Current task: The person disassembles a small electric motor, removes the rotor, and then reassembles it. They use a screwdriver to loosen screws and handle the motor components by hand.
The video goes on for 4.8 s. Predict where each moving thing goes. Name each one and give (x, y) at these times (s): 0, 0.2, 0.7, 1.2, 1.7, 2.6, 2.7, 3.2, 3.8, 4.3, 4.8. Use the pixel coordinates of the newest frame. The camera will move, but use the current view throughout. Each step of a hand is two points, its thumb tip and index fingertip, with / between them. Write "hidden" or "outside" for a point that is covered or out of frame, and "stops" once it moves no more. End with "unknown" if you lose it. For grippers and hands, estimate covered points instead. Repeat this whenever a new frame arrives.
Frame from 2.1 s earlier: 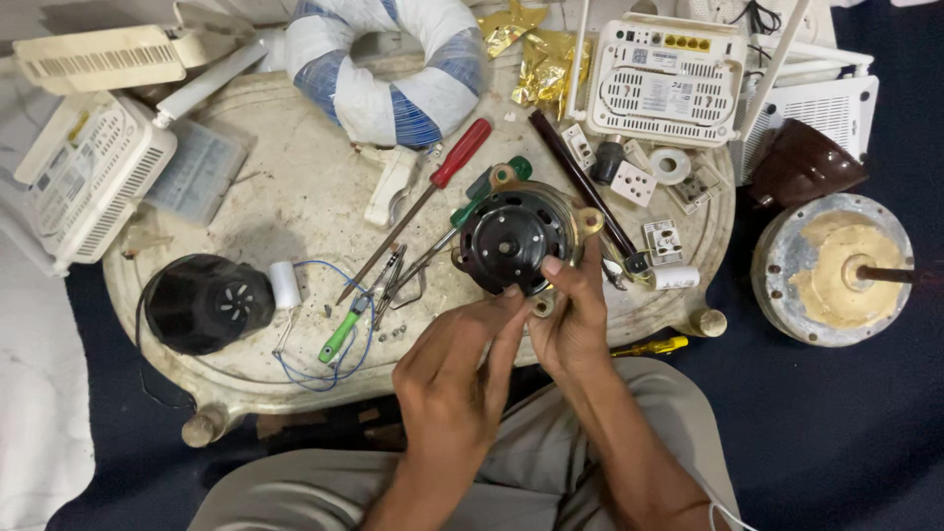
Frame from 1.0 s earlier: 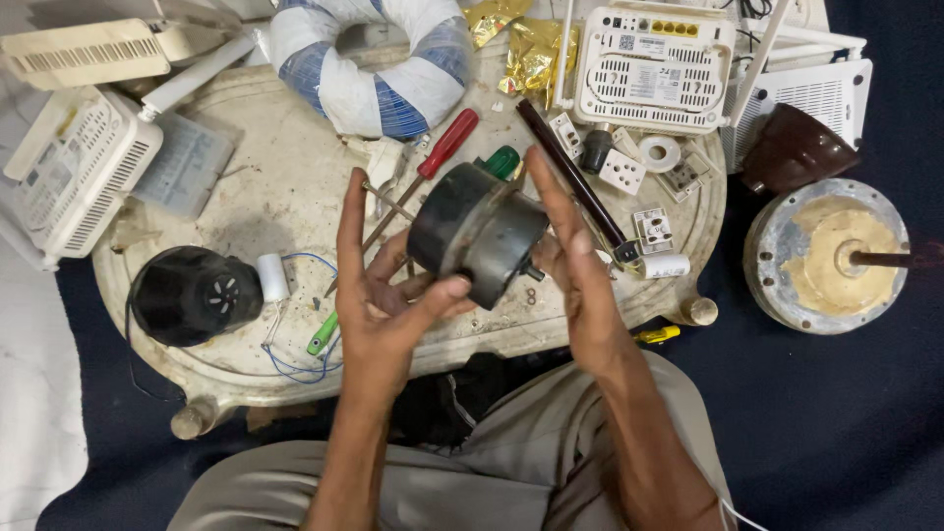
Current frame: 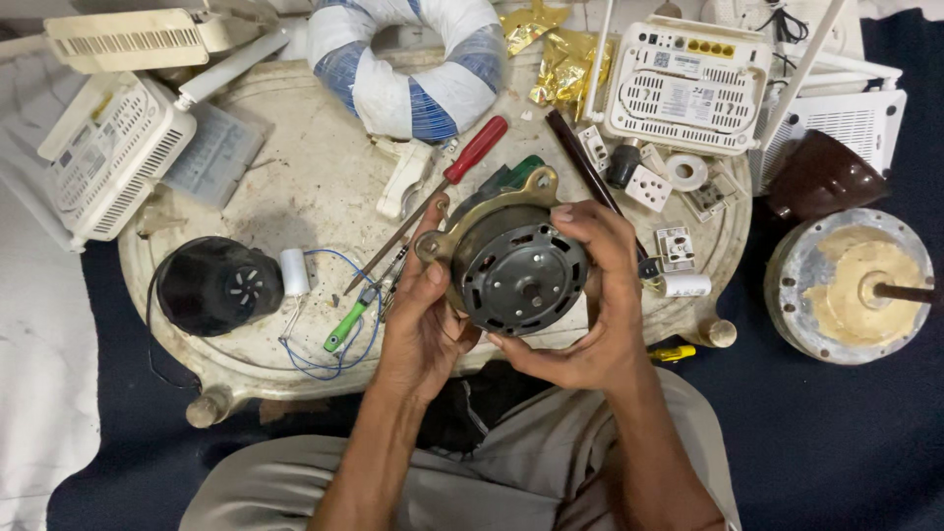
small black electric motor with brass bracket: (513, 268) (512, 268) (507, 266) (507, 267) (507, 263) (515, 269) (513, 270) (523, 265) (531, 260) (506, 280) (508, 298)
left hand: (438, 261)/(440, 195) (433, 258)/(439, 200) (426, 243)/(447, 205) (439, 244)/(447, 227) (439, 242)/(464, 248) (444, 247)/(470, 250) (446, 248)/(469, 251) (436, 249)/(455, 246) (457, 264)/(463, 224) (474, 267)/(464, 240) (477, 276)/(466, 247)
right hand: (500, 335)/(563, 220) (498, 334)/(561, 213) (485, 329)/(554, 214) (485, 330)/(539, 208) (495, 323)/(539, 211) (496, 331)/(541, 217) (496, 332)/(543, 215) (512, 332)/(560, 210) (504, 325)/(572, 206) (542, 255)/(544, 206) (532, 277)/(504, 273)

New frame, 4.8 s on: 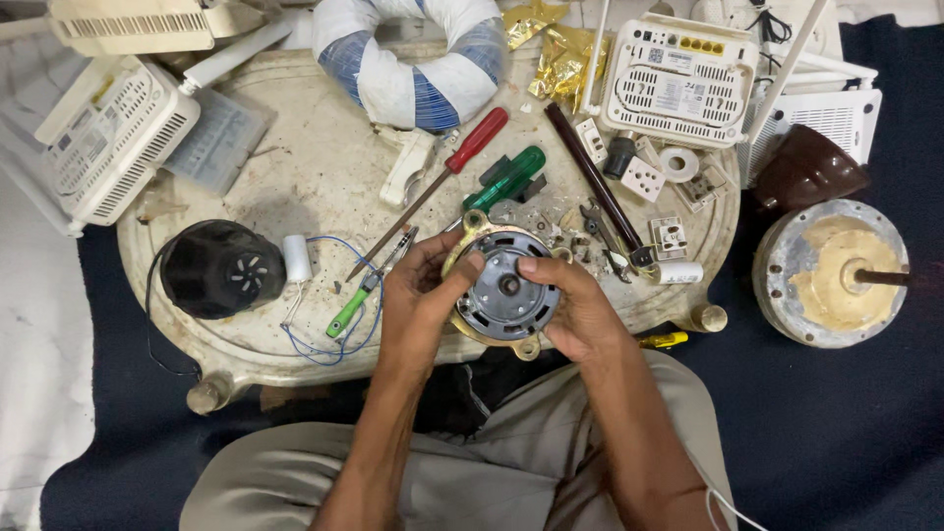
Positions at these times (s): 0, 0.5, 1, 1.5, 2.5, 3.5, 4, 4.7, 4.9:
small black electric motor with brass bracket: (506, 285) (508, 276) (529, 262) (558, 252) (554, 259) (509, 287) (510, 286) (520, 282) (517, 281)
left hand: (476, 262)/(465, 236) (480, 256)/(472, 241) (419, 233)/(452, 225) (437, 261)/(439, 248) (485, 266)/(484, 244) (490, 254)/(486, 238) (478, 252)/(482, 242) (486, 269)/(495, 242) (486, 260)/(483, 229)
right hand: (529, 264)/(501, 262) (531, 255)/(507, 251) (569, 233)/(531, 226) (598, 229)/(570, 214) (587, 239)/(572, 227) (520, 276)/(517, 238) (512, 282)/(529, 232) (512, 279)/(538, 230) (511, 282)/(537, 230)

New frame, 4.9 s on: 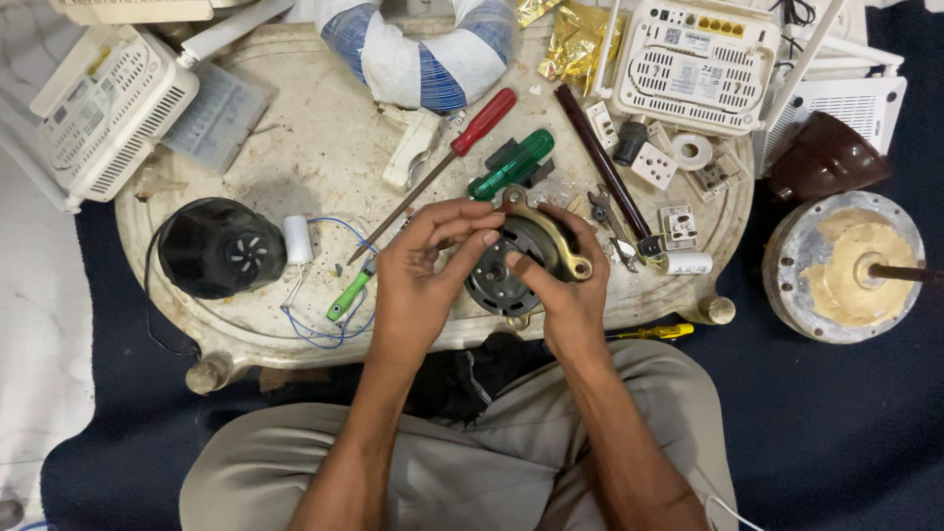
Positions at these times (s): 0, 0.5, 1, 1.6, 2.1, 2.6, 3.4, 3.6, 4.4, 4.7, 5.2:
small black electric motor with brass bracket: (519, 261) (515, 262) (514, 263) (513, 263) (514, 265) (496, 262) (493, 265) (493, 263) (493, 260) (492, 262) (484, 268)
left hand: (489, 237)/(486, 205) (496, 243)/(498, 212) (504, 243)/(482, 196) (502, 239)/(496, 216) (512, 241)/(504, 207) (500, 234)/(479, 207) (493, 224)/(475, 208) (488, 226)/(478, 217) (489, 225)/(491, 204) (486, 226)/(476, 209) (473, 221)/(449, 231)
right hand: (513, 261)/(541, 210) (518, 258)/(536, 209) (525, 255)/(527, 215) (528, 252)/(513, 228) (534, 248)/(516, 236) (514, 247)/(499, 231) (507, 250)/(495, 217) (507, 250)/(498, 218) (507, 246)/(499, 218) (500, 247)/(501, 220) (482, 255)/(494, 225)

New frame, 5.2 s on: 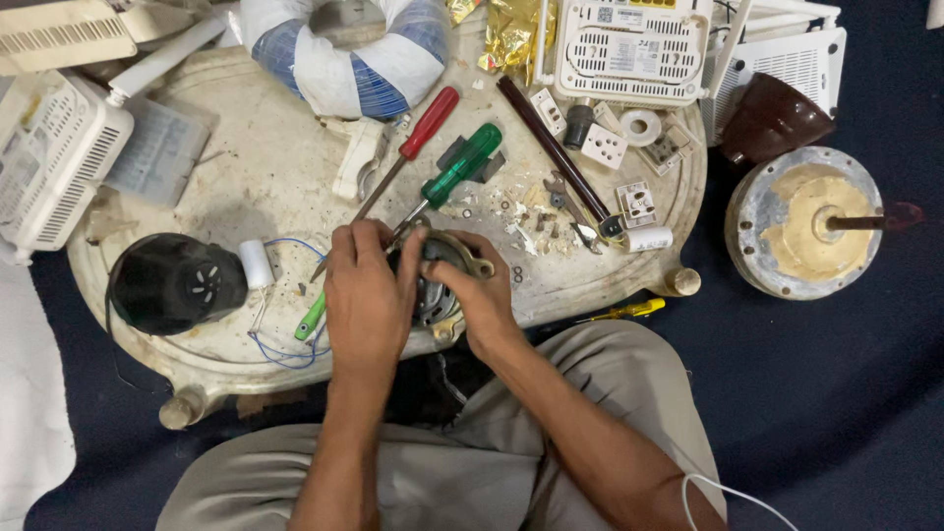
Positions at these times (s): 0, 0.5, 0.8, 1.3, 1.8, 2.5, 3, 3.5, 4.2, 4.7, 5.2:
small black electric motor with brass bracket: (438, 279) (435, 276) (437, 276) (443, 265) (453, 254) (452, 249) (455, 251) (457, 251) (451, 258) stops
tiny metal nut: hidden hidden hidden hidden hidden hidden hidden (378, 215) (414, 232) stops
left hand: (413, 236)/(390, 248) (403, 242)/(387, 240) (407, 235)/(388, 234) (402, 240)/(402, 222) (404, 239)/(389, 238) (400, 232)/(387, 238) (384, 226)/(390, 242) (374, 226)/(380, 216) (401, 239)/(410, 225) (397, 238)/(407, 228) (397, 238)/(405, 231)
right hand: (432, 266)/(445, 233) (432, 262)/(440, 234) (433, 260)/(438, 234) (438, 252)/(446, 220) (429, 263)/(466, 197) (428, 263)/(466, 196) (436, 259)/(471, 195) (458, 246)/(479, 198) (447, 257)/(465, 202) (445, 258)/(465, 206) (443, 259)/(463, 211)

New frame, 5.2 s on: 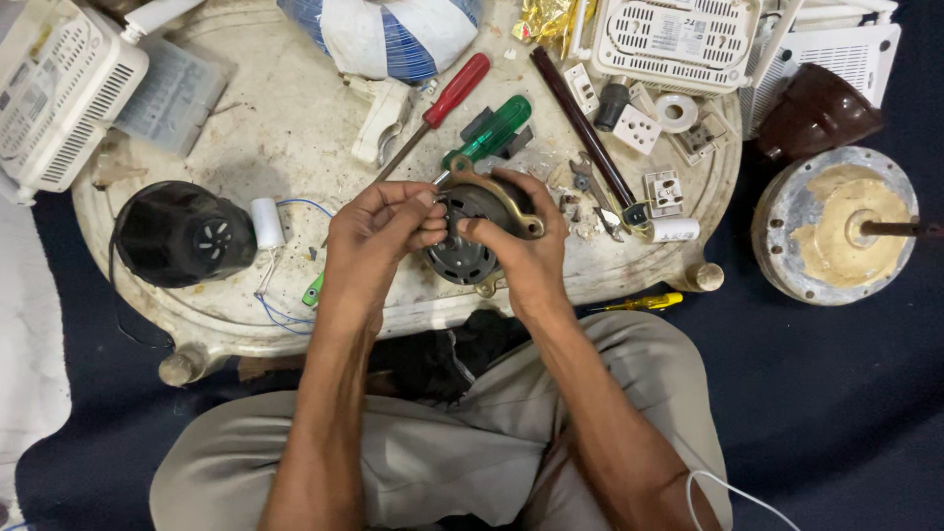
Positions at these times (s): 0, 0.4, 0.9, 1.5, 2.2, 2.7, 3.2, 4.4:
small black electric motor with brass bracket: (475, 230) (475, 232) (475, 233) (470, 236) (461, 242) (459, 242) (464, 245) (469, 245)
left hand: (423, 197)/(430, 191) (436, 199)/(430, 191) (439, 204)/(444, 184) (437, 213)/(441, 189) (433, 209)/(428, 193) (430, 209)/(426, 195) (433, 210)/(437, 189) (439, 219)/(458, 187)
right hand: (468, 225)/(492, 174) (469, 226)/(496, 182) (468, 226)/(494, 185) (464, 227)/(489, 186) (458, 232)/(476, 189) (460, 233)/(470, 194) (470, 228)/(462, 197) (487, 227)/(472, 201)

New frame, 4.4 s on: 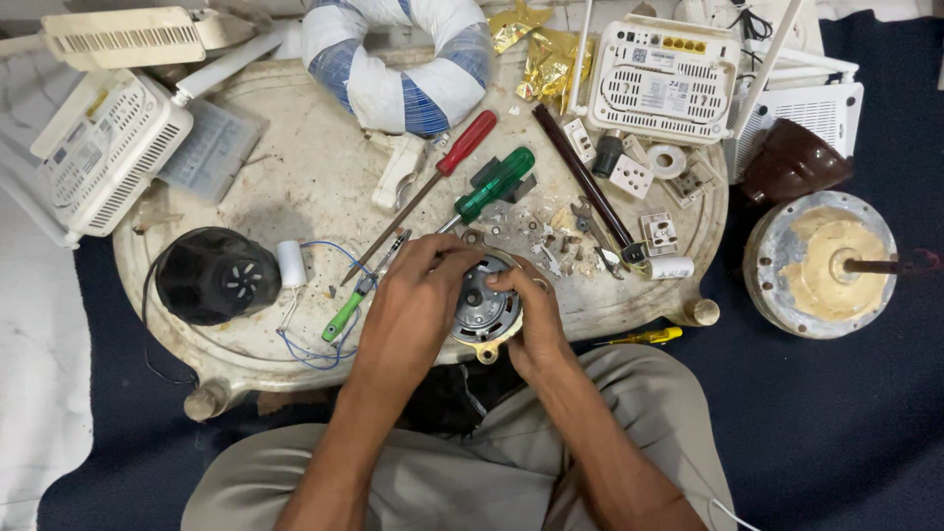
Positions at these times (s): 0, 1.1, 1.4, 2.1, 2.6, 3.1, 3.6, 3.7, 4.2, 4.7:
left hand: (457, 276)/(474, 248) (471, 260)/(467, 244) (480, 265)/(479, 243) (484, 264)/(476, 239) (487, 263)/(463, 243) (482, 258)/(471, 241) (476, 261)/(469, 236) (479, 263)/(462, 238) (474, 258)/(465, 242) (465, 264)/(455, 256)

